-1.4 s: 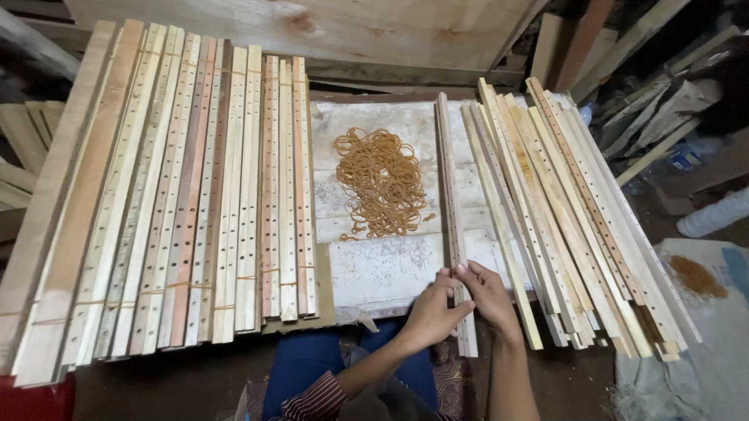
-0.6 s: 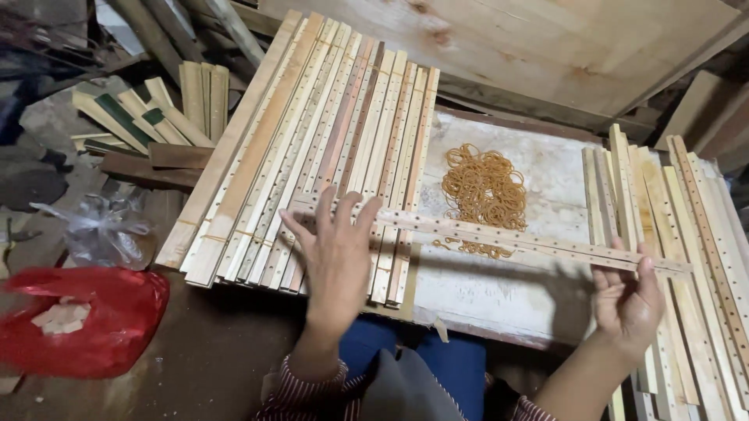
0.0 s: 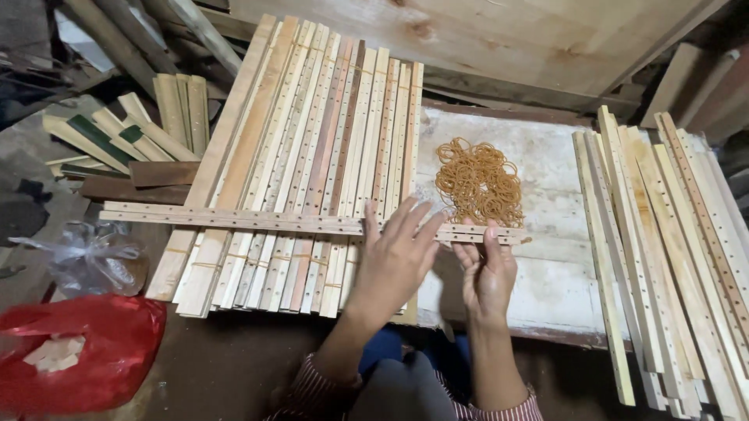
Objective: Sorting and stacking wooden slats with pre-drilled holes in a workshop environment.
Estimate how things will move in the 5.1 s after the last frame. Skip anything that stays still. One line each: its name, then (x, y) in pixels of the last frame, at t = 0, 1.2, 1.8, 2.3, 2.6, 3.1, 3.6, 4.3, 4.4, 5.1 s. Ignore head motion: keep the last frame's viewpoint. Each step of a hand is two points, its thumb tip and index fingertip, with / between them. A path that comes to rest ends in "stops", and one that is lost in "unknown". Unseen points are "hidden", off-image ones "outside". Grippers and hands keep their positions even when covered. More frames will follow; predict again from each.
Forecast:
pair of pinkish drilled wooden slats: (310, 225) (306, 225) (307, 224) (317, 226) (323, 230) (309, 230) (301, 230) (483, 129) (504, 138) (552, 176)
orange rubber band: hidden (519, 218) (529, 241) (484, 251) (492, 260) (503, 274) (503, 270) (522, 282) (520, 283) hidden
left hand: (435, 247)/(444, 217) (471, 255)/(475, 236) (472, 258)/(472, 234) (482, 255)/(494, 234) (486, 263)/(495, 243) (475, 269)/(487, 253) (472, 271)/(484, 257) (518, 269)/(472, 203) (530, 253)/(491, 214) (525, 280)/(532, 258)
right hand: (490, 230)/(484, 221) (516, 216)/(520, 221) (538, 244)/(544, 238) (470, 263)/(465, 269) (507, 290)/(484, 326) (549, 267)/(514, 273) (511, 263)/(500, 262) (525, 296)/(515, 287) (517, 297)/(513, 292) (496, 297)/(483, 303)

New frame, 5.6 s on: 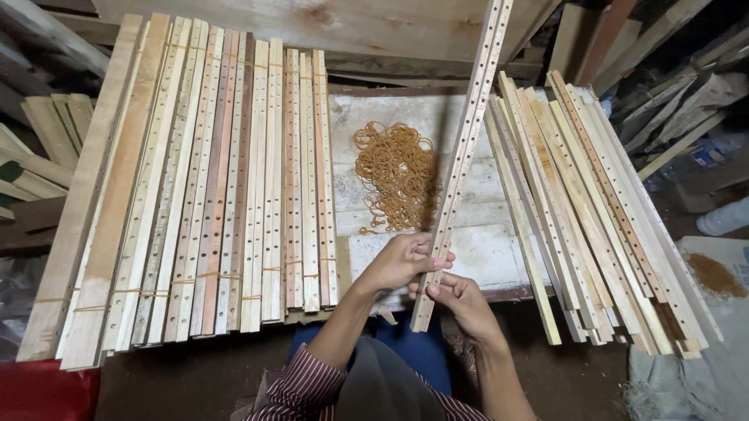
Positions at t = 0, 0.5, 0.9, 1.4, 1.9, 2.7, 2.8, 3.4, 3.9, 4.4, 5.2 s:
pair of pinkish drilled wooden slats: (465, 152) (525, 182) (519, 233) (262, 211) (232, 209) (232, 219) (235, 220) (235, 216) (235, 216) (245, 218) (238, 133)
orange rubber band: hidden (408, 329) (341, 302) (61, 212) (49, 190) (49, 191) (47, 191) (43, 190) (37, 202) (38, 211) (34, 23)
orange rubber band: hidden hidden hidden hidden hidden hidden (429, 170) (442, 164) (460, 232) (410, 238) (440, 259)
left hand: (447, 263)/(450, 244) (441, 310)/(454, 283) (413, 282)/(418, 256) (188, 244)/(180, 198) (394, 235)/(393, 204) (390, 247)/(394, 223) (389, 248)/(394, 225) (392, 243)/(395, 219) (394, 238)/(399, 213) (408, 246)/(413, 215) (422, 253)/(436, 247)
right hand: (425, 288)/(412, 283) (473, 253)/(462, 225) (513, 238)/(514, 214) (471, 213)/(482, 200) (425, 222)/(441, 211) (425, 172)/(425, 167) (427, 170)/(427, 168) (437, 165)/(443, 152) (460, 238)/(473, 229) (395, 291)/(391, 264) (453, 267)/(452, 249)

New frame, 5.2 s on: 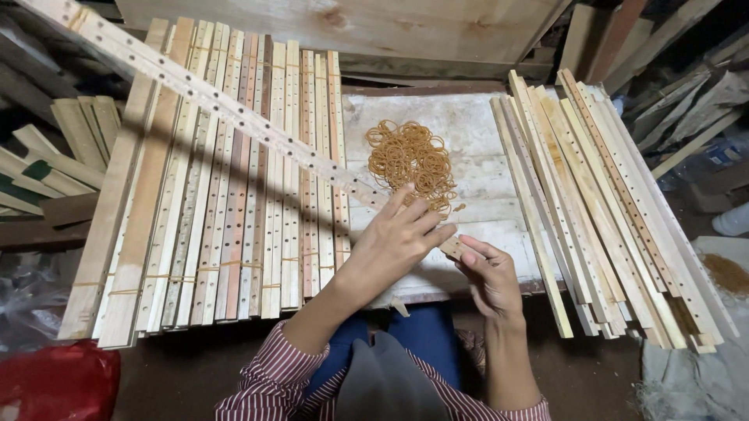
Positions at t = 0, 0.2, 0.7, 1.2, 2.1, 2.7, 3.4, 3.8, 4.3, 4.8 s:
pair of pinkish drilled wooden slats: (258, 126) (377, 108) (436, 142) (424, 149) (318, 168) (311, 160) (310, 170) stops
pale yellow drilled wooden slat: (529, 214) (529, 214) (529, 214) (529, 214) (529, 214) (529, 214) (533, 203) (525, 193) (502, 201) (469, 195)
orange rubber band: (452, 248) (460, 241) (445, 273) (430, 283) hidden hidden (310, 266) stops
left hand: (436, 237)/(449, 232) (442, 235)/(432, 189) (450, 238)/(439, 209) (437, 246)/(421, 220) (338, 260)/(323, 257) (337, 260)/(317, 255) (508, 283)/(510, 270) (528, 289)/(529, 277) (517, 263)/(509, 245) (499, 248)/(486, 237)
right hand: (464, 257)/(464, 239) (466, 253)/(466, 235) (447, 253)/(451, 237) (430, 282)/(436, 258) (334, 263)/(329, 228) (331, 264)/(311, 236) (528, 278)/(532, 268) (549, 280)/(560, 266) (499, 276)/(508, 269) (531, 250)/(536, 244)

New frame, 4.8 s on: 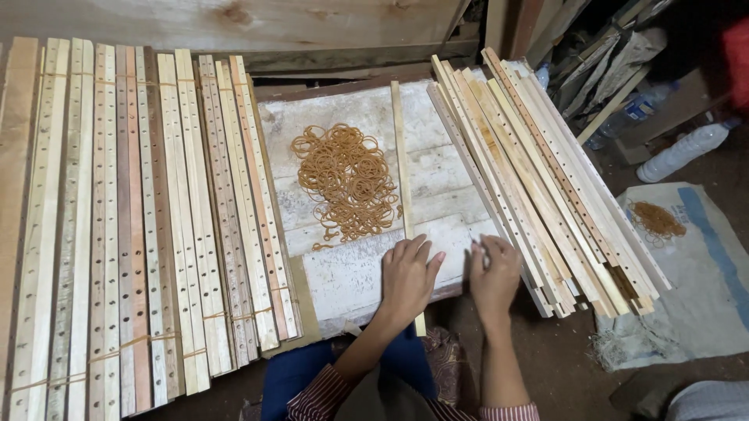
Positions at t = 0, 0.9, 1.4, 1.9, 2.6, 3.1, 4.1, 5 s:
pale yellow drilled wooden slat: (406, 205) (407, 206) (408, 215) (407, 216) (414, 229) (429, 251) (123, 307) (138, 310)
cream drilled wooden slat: (495, 181) (420, 185) (412, 205) (407, 208) (421, 231) (428, 266) (131, 315) (141, 320)
left hand: (444, 257)/(430, 244) (431, 259)/(424, 240) (420, 262)/(412, 248) (420, 261)/(411, 255) (412, 298)/(407, 275) (301, 304)/(316, 266) (96, 331)/(111, 287) (354, 267)/(347, 245)
right hand: (478, 248)/(482, 241) (433, 277)/(438, 256) (425, 277)/(426, 260) (422, 274)/(419, 260) (418, 246)/(414, 233) (571, 217)/(567, 193) (380, 227)/(392, 204) (384, 182)/(384, 174)

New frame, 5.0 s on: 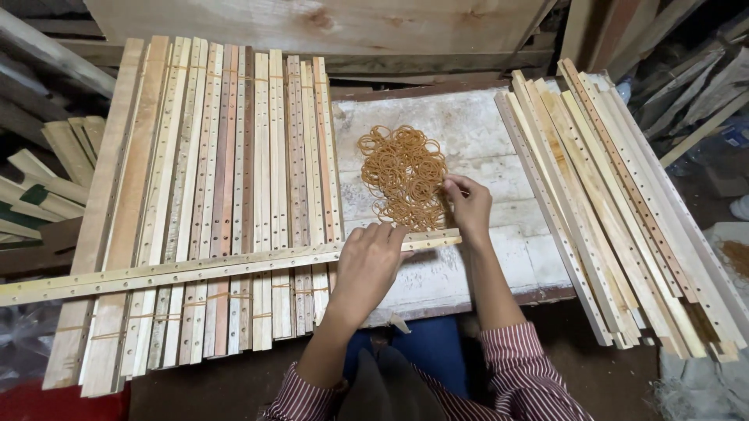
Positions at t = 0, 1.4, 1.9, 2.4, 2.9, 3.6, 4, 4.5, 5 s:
pale yellow drilled wooden slat: (228, 261) (236, 265) (244, 256) (272, 152) (423, 128) (455, 155) (467, 161) (548, 191) (445, 241)
cream drilled wooden slat: (228, 270) (237, 275) (245, 266) (266, 160) (414, 130) (447, 155) (458, 160) (540, 184) (447, 250)
orange rubber band: (445, 181) (426, 253) (451, 260) (438, 287) (457, 270) hidden hidden hidden hidden
left hand: (407, 257)/(403, 235) (417, 268)/(428, 232) (424, 273)/(431, 252) (427, 274)/(429, 277) (461, 227)/(446, 195) (458, 256)/(457, 236) (456, 271)/(459, 247) (460, 312)/(464, 269) (306, 298)/(343, 249)
right hand: (443, 181)/(444, 174) (405, 275)/(418, 279) (490, 256)/(476, 264) (453, 298)/(445, 280) (459, 287)/(458, 270) (443, 286)/(430, 285) (435, 298)/(422, 294) (494, 248)/(502, 220) (593, 224)/(594, 209)

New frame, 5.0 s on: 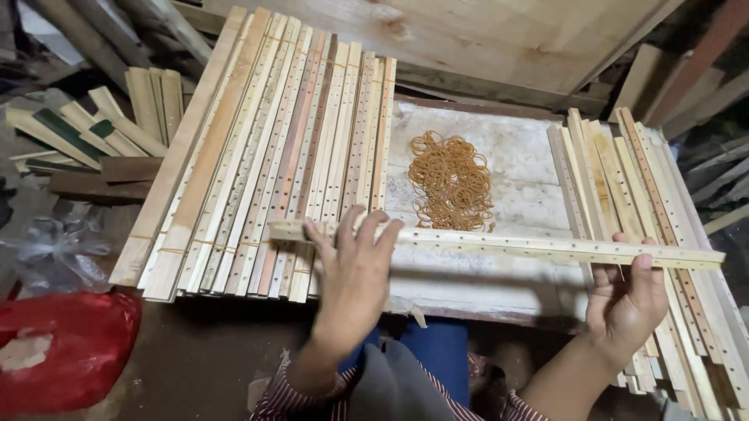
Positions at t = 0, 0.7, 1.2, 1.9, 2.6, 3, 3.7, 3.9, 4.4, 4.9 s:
pale yellow drilled wooden slat: (497, 240) (279, 211) (273, 216) (291, 215) (312, 223) (302, 227) (305, 181) (399, 132) (480, 172) (480, 175)
cream drilled wooden slat: (497, 248) (279, 220) (272, 226) (290, 225) (311, 232) (301, 234) (301, 190) (390, 139) (471, 172) (471, 173)
orange rubber band: hidden (143, 199) (145, 199) (152, 195) (159, 198) (153, 196) (184, 119) (236, 104) (368, 65) (502, 25)
orange rubber band: hidden hidden (492, 200) (506, 219) (476, 266) (481, 275) (499, 287) (500, 285) (474, 299) (454, 313)
left hand: (358, 262)/(402, 225) (424, 235)/(420, 205) (454, 260)/(450, 239) (472, 257)/(475, 232) (483, 269)/(496, 241) (483, 282)/(487, 259) (498, 291)/(495, 278) (482, 276)/(440, 235) (487, 270)/(475, 239) (467, 280)/(451, 238)
right hand: (643, 254)/(644, 242) (483, 234)/(483, 224) (493, 195)/(495, 192) (513, 212)/(516, 211) (453, 291)/(449, 268) (523, 286)/(502, 269) (513, 295)/(505, 283) (507, 297)/(503, 281) (475, 292)/(480, 271) (448, 309)/(439, 304)

